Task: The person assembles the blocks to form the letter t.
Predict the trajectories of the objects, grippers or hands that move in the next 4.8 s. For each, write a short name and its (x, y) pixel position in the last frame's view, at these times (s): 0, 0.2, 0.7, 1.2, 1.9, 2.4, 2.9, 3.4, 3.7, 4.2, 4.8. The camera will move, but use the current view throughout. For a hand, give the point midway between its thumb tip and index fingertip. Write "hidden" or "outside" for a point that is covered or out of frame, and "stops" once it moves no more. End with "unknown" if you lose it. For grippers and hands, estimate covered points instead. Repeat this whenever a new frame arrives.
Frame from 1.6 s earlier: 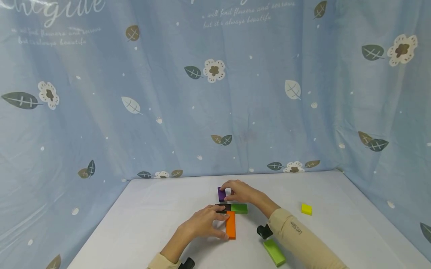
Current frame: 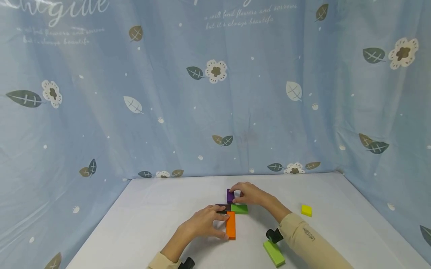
right hand: (230, 199) (230, 200) (230, 201) (231, 202) (231, 202) (230, 202) (231, 201) (232, 199) (236, 200) (242, 205) (252, 215)

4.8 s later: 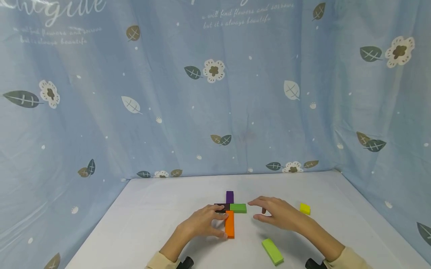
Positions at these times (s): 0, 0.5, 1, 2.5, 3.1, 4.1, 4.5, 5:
right hand: (251, 214) (257, 226) (261, 239) (283, 235) (302, 213) (313, 211) stops

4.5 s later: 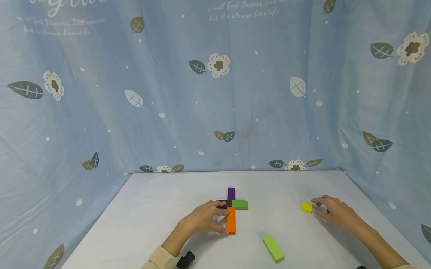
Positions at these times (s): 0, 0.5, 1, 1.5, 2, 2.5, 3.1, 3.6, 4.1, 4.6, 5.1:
small yellow block: (307, 208) (307, 208) (307, 207) (306, 207) (307, 208) (304, 207) (295, 208) (286, 212) (278, 213) (271, 216) (266, 219)
right hand: (314, 211) (312, 212) (311, 212) (309, 211) (310, 212) (306, 211) (297, 212) (288, 216) (279, 217) (273, 220) (268, 223)

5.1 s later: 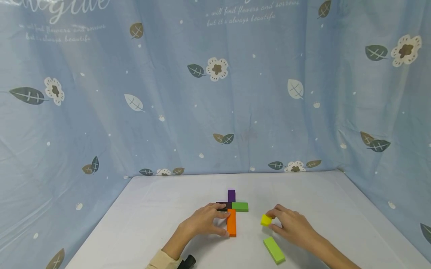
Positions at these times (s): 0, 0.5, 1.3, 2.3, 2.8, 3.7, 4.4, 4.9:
small yellow block: (266, 220) (261, 226) (248, 238) (238, 243) (238, 242) stops
right hand: (268, 225) (263, 232) (250, 244) (240, 248) (238, 248) (235, 248) stops

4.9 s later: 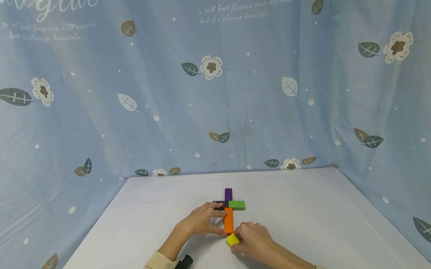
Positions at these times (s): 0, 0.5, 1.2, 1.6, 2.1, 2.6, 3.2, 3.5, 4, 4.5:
right hand: (231, 247) (233, 246) (242, 242) (250, 240) (259, 240) (265, 244) (268, 250) stops

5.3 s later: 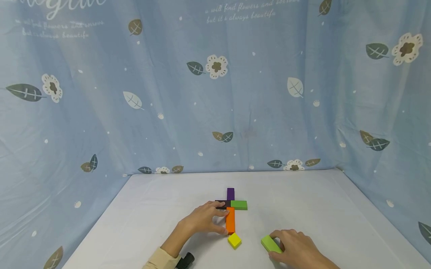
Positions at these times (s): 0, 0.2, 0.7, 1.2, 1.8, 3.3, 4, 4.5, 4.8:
long light green block: (272, 247) (272, 246) (273, 243) (272, 241) (269, 237) (260, 236) (257, 239) (256, 241) (256, 242)
right hand: (269, 252) (270, 252) (271, 249) (271, 246) (267, 242) (259, 241) (255, 243) (253, 246) (253, 247)

